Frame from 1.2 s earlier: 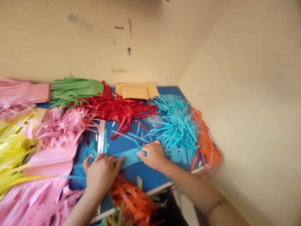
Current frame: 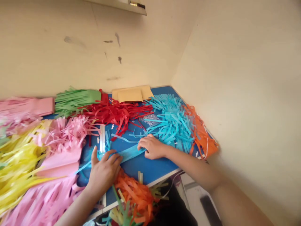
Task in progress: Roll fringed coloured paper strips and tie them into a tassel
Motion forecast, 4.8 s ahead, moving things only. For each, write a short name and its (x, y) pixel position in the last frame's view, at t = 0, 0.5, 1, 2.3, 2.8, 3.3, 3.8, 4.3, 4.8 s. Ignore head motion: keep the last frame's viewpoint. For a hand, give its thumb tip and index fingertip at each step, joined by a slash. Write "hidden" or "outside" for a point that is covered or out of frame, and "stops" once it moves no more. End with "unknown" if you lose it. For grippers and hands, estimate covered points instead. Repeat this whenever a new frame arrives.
left hand: (119, 162)/(123, 160) (118, 161)/(121, 161) (122, 153)/(119, 158) (122, 155)/(119, 162) (121, 156)/(123, 155) (122, 157)/(125, 157) (118, 159)/(122, 158) (120, 154)/(119, 155) (127, 152)/(128, 152)
right hand: (146, 152)/(139, 151) (140, 149)/(141, 150) (138, 146)/(142, 147) (137, 148)/(142, 149) (138, 145)/(141, 142) (141, 148)/(137, 148) (140, 148)/(141, 149) (140, 146)/(142, 145) (136, 146)/(139, 147)

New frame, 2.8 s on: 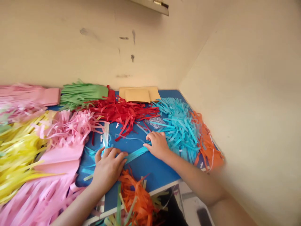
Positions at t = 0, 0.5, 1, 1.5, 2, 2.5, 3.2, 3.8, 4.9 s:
light blue fringed paper strip: (136, 154) (135, 153) (133, 153) (134, 152) (136, 151) (135, 152) (135, 153) (137, 152) (144, 212)
left hand: (124, 157)/(126, 156) (126, 158)/(128, 159) (121, 160)/(125, 159) (123, 154)/(121, 155) (132, 153)/(132, 153) (122, 159)/(127, 156) (125, 155)/(122, 158) (135, 153)/(135, 153) unknown
right hand: (142, 147)/(145, 144) (145, 150)/(141, 150) (143, 151)/(145, 152) (144, 148)/(146, 147) (140, 148)/(143, 149) (142, 150)/(142, 151) (145, 148)/(147, 149) (142, 148)/(144, 150) (142, 201)/(140, 187)

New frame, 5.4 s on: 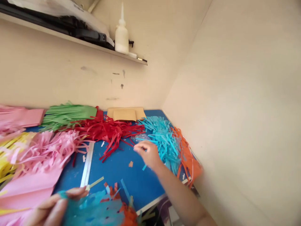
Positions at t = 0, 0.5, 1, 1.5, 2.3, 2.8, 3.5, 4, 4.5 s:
light blue fringed paper strip: (111, 213) (99, 209) (111, 221) (114, 225) (121, 216) (123, 213) (125, 207) (119, 204) (129, 199)
right hand: (133, 151)/(131, 153) (142, 145)/(141, 147) (125, 193)/(125, 194) (128, 196)/(127, 194) (129, 196)/(128, 201) (128, 202)/(128, 199) (128, 204)/(129, 203) (131, 208)/(132, 211) (138, 204)/(139, 207)

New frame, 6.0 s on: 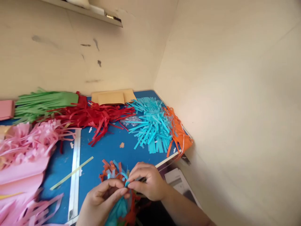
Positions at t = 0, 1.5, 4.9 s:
light blue fringed paper strip: (121, 202) hidden (112, 189)
white string: (183, 141) (129, 158) (173, 124)
right hand: (126, 187)/(126, 188) (126, 168)/(129, 170) (90, 130)/(87, 130)

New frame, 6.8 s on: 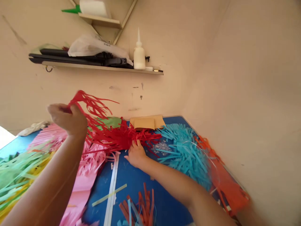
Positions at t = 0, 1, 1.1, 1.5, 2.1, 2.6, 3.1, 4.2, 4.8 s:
red fringed paper strip: (84, 105) (139, 180) (138, 182) (140, 176) (141, 177) (142, 180) (136, 180) (141, 182) (144, 181)
left hand: (75, 105)/(78, 104) (141, 192)/(143, 190) (139, 192)/(141, 190) (127, 179)/(125, 176) (129, 188)/(132, 189) (138, 193)/(141, 192) (109, 188)/(116, 182) (134, 177)/(130, 183) (136, 182)/(139, 183)
right hand: (126, 157)/(130, 150) (145, 198)/(141, 176) (153, 184)/(148, 169) (156, 183)/(153, 180) (147, 201)/(148, 184) (152, 190)/(149, 188) (150, 188)/(149, 189) (148, 176)/(151, 178) (149, 176)/(148, 177)

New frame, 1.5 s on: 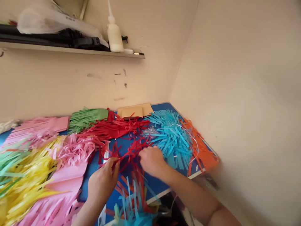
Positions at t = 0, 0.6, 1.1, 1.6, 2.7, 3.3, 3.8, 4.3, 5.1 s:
red fringed paper strip: (128, 157) (129, 158) (131, 161) (125, 161) (131, 163) (133, 161) (130, 160) (130, 159) (132, 157)
left hand: (116, 161)/(115, 160) (119, 169)/(122, 169) (129, 171)/(132, 171) (100, 172)/(107, 167) (124, 160)/(121, 165) (126, 163)/(129, 164) (121, 166)/(124, 166) (124, 159)/(121, 167) (127, 162)/(128, 160)
right hand: (143, 161)/(141, 159) (137, 176)/(137, 163) (141, 167)/(139, 166) (139, 166)/(139, 167) (137, 157)/(140, 158) (138, 157)/(138, 158) (143, 163)/(139, 161) (136, 156)/(142, 157) (136, 157)/(138, 159)

